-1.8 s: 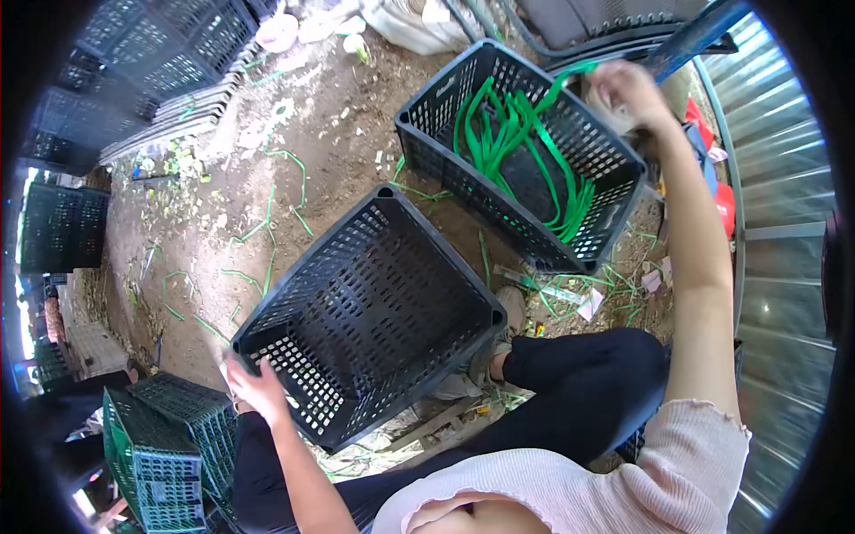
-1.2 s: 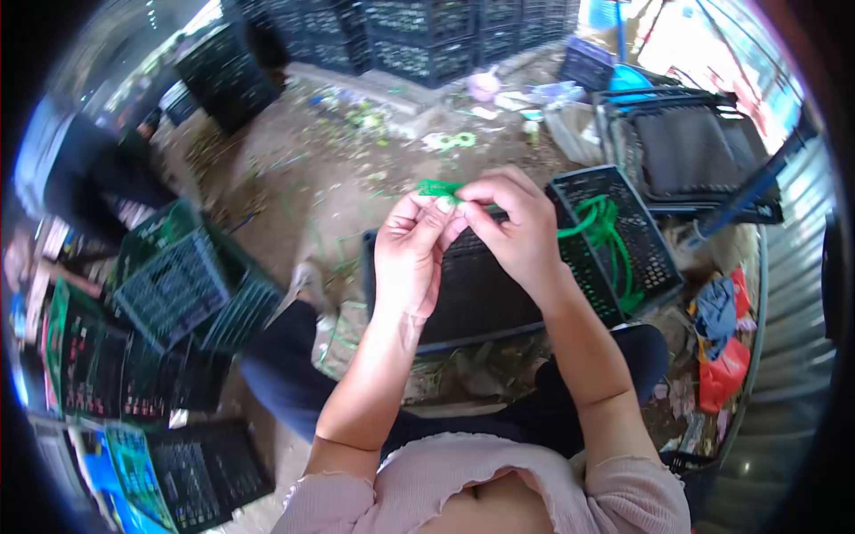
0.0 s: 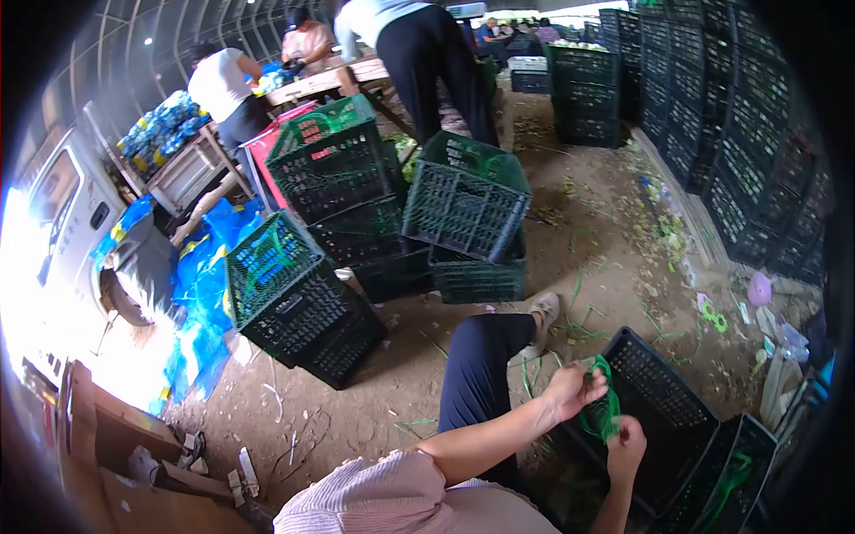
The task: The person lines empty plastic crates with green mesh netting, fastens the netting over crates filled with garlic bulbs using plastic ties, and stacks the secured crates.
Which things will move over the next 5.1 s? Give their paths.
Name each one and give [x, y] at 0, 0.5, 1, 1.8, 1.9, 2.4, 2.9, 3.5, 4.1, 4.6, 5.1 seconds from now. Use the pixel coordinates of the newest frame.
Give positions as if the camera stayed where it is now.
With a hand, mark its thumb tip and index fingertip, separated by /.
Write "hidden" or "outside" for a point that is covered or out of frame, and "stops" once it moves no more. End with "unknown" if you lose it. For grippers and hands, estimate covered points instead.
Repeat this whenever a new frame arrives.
green mesh net: [601, 398] [612, 423] [648, 426] [672, 441] [668, 452] [661, 418] [657, 409] [658, 386] [662, 396] [651, 421] [644, 449]
left hand: [592, 363]/[598, 363] [612, 403]/[609, 394] [601, 397]/[607, 380] [576, 321]/[579, 329] [562, 361]/[560, 359] [560, 264]/[560, 279] [552, 265]/[567, 264] [581, 296]/[585, 307] [580, 333]/[580, 336] [578, 383]/[580, 385] [571, 404]/[574, 409]
right hand: [617, 431]/[616, 427] [597, 432]/[597, 419] [713, 443]/[712, 442] unknown

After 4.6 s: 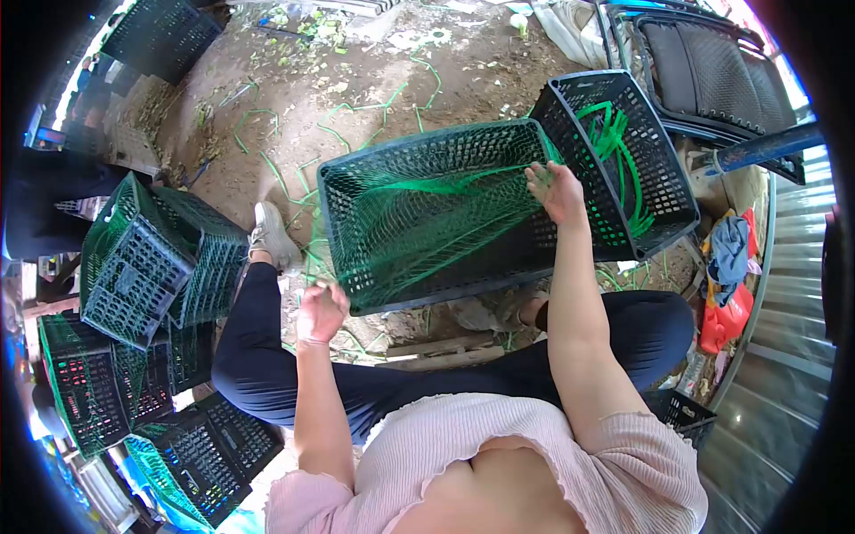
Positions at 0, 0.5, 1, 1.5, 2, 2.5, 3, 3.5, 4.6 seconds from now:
black plastic crate: [438, 214] [438, 214] [438, 214] [451, 219] [454, 221] [438, 229] [439, 237] [435, 229] [433, 221]
green mesh net: [430, 214] [465, 233] [459, 241] [453, 230] [448, 217] [437, 217] [426, 217] [428, 226] [419, 210]
left hand: [319, 283]/[323, 281] [348, 289]/[354, 290] [333, 307]/[343, 311] [349, 306]/[353, 305] [348, 303]/[352, 301] [353, 283]/[364, 279] [352, 276]/[363, 274] [322, 173]/[337, 183] [324, 191]/[328, 205]
right hand: [548, 158]/[542, 162] [600, 220]/[593, 234] [568, 261]/[562, 264] [565, 260]/[575, 265] [583, 265]/[576, 273] [561, 247]/[554, 252] [457, 202]/[458, 191] [461, 262]/[444, 244] [530, 123]/[518, 133]

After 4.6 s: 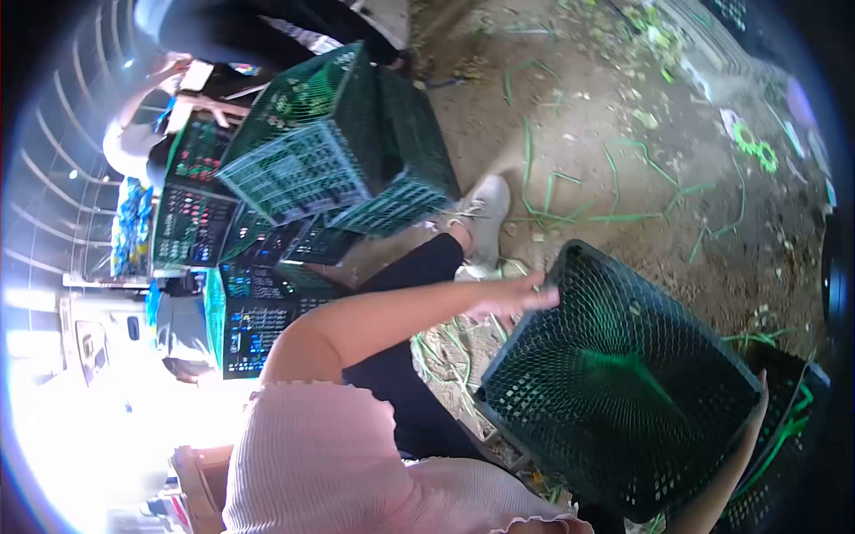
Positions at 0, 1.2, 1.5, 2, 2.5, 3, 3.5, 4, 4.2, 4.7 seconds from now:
black plastic crate: [617, 380] [64, 231] [110, 195] hidden hidden hidden hidden hidden hidden hidden
green mesh net: [617, 371] [81, 177] [119, 170] hidden hidden hidden hidden hidden hidden hidden
black plastic crate: outside outside outside outside outside outside hidden [629, 337] [621, 375] [617, 367]
left hand: [558, 294]/[552, 283] [76, 267]/[81, 260] [115, 207]/[129, 204] [233, 164]/[250, 149] outside unknown

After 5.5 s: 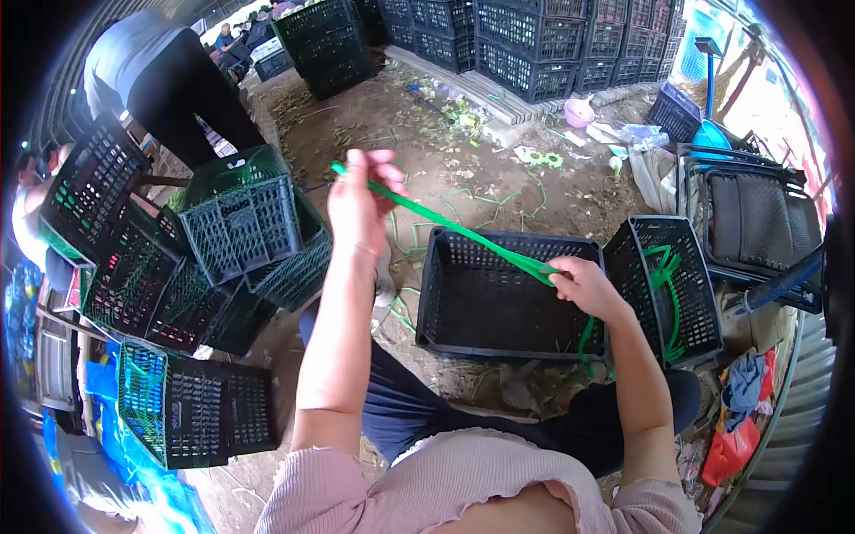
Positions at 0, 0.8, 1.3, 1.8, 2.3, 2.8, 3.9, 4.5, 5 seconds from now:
green mesh net: [474, 238] [568, 348] [537, 339] [537, 339] [484, 308] [498, 314] [502, 294] [483, 317] [525, 318]
left hand: [354, 152]/[388, 156] [551, 353]/[556, 371] [523, 349]/[528, 346] [435, 261]/[436, 260] [432, 261]/[437, 263] [503, 322]/[511, 316] [413, 283]/[418, 283] [444, 263]/[445, 264] [460, 327]/[461, 321]
right hand: [556, 278]/[551, 275] [579, 270]/[575, 257] [553, 336]/[551, 328] [495, 329]/[492, 320] [481, 291]/[481, 286] [519, 332]/[521, 321] [600, 309]/[599, 304] [516, 343]/[523, 326] [630, 291]/[622, 292]

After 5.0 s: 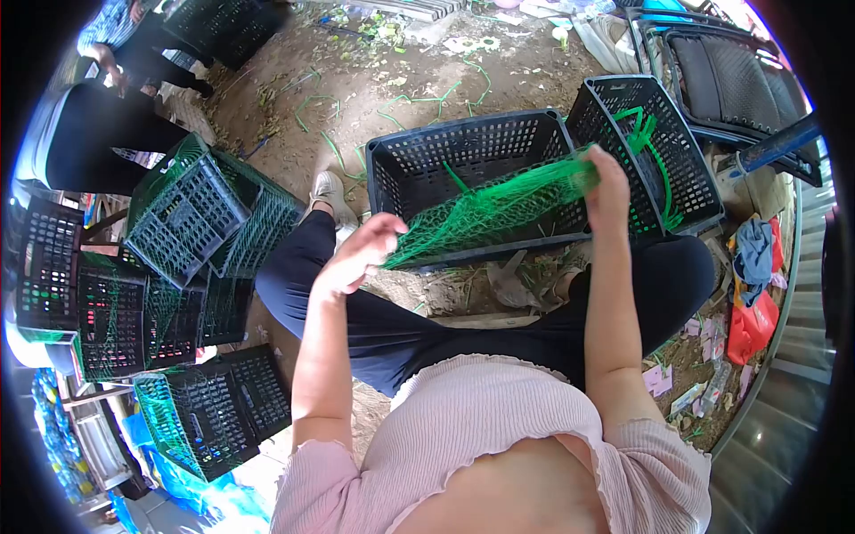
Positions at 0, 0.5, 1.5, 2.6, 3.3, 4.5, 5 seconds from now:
green mesh net: [488, 208] [500, 190] [475, 172] [486, 300] [462, 198] [479, 183] [475, 172]
left hand: [396, 239]/[400, 231] [341, 233]/[336, 242] [355, 226]/[365, 225] [402, 353]/[396, 348] [208, 237]/[211, 252] [341, 186]/[351, 194] [348, 206]/[348, 213]
right hand: [598, 150]/[589, 153] [680, 138]/[674, 143] [616, 96]/[613, 98] [568, 283]/[575, 280] [724, 132]/[716, 150] [578, 127]/[589, 142] [583, 149]/[585, 141]

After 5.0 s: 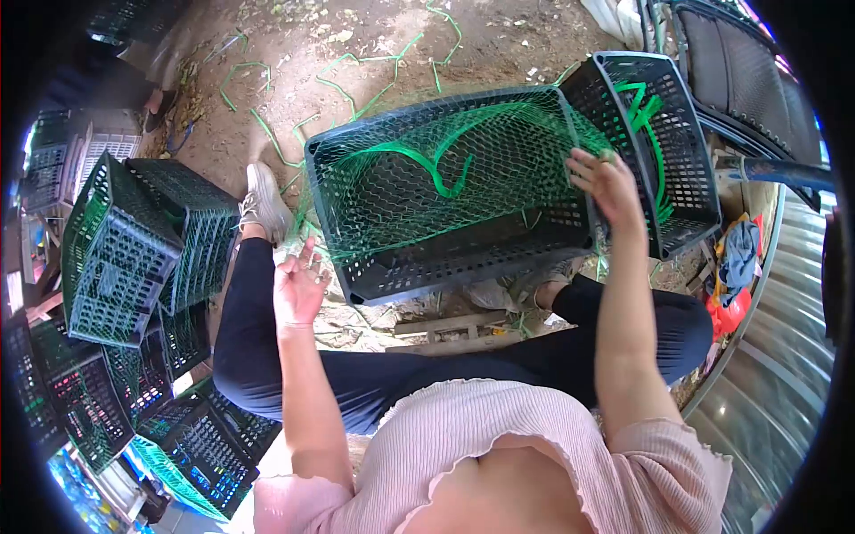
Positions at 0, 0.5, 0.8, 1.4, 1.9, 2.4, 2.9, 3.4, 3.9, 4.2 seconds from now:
black plastic crate: [450, 195] [450, 195] [457, 198] [449, 188] [445, 202] [452, 192] [445, 184] [424, 150] hidden hidden
green mesh net: [448, 174] [478, 224] [451, 216] [454, 207] [450, 205] [441, 201] [447, 198] [437, 176] [41, 172] hidden
left hand: [290, 260]/[292, 269] [326, 304]/[328, 312] [345, 285]/[344, 287] [308, 146]/[314, 149] [313, 173]/[321, 177] [323, 203]/[299, 197] [347, 223]/[347, 224] [349, 224]/[349, 234] [93, 468]/[107, 469] unknown
right hand: [597, 170]/[600, 159] [629, 231]/[625, 242] [587, 221]/[577, 219] [544, 99]/[541, 103] [547, 107]/[545, 111] [481, 231]/[458, 190] [499, 220]/[480, 192] [457, 191]/[458, 194] unknown

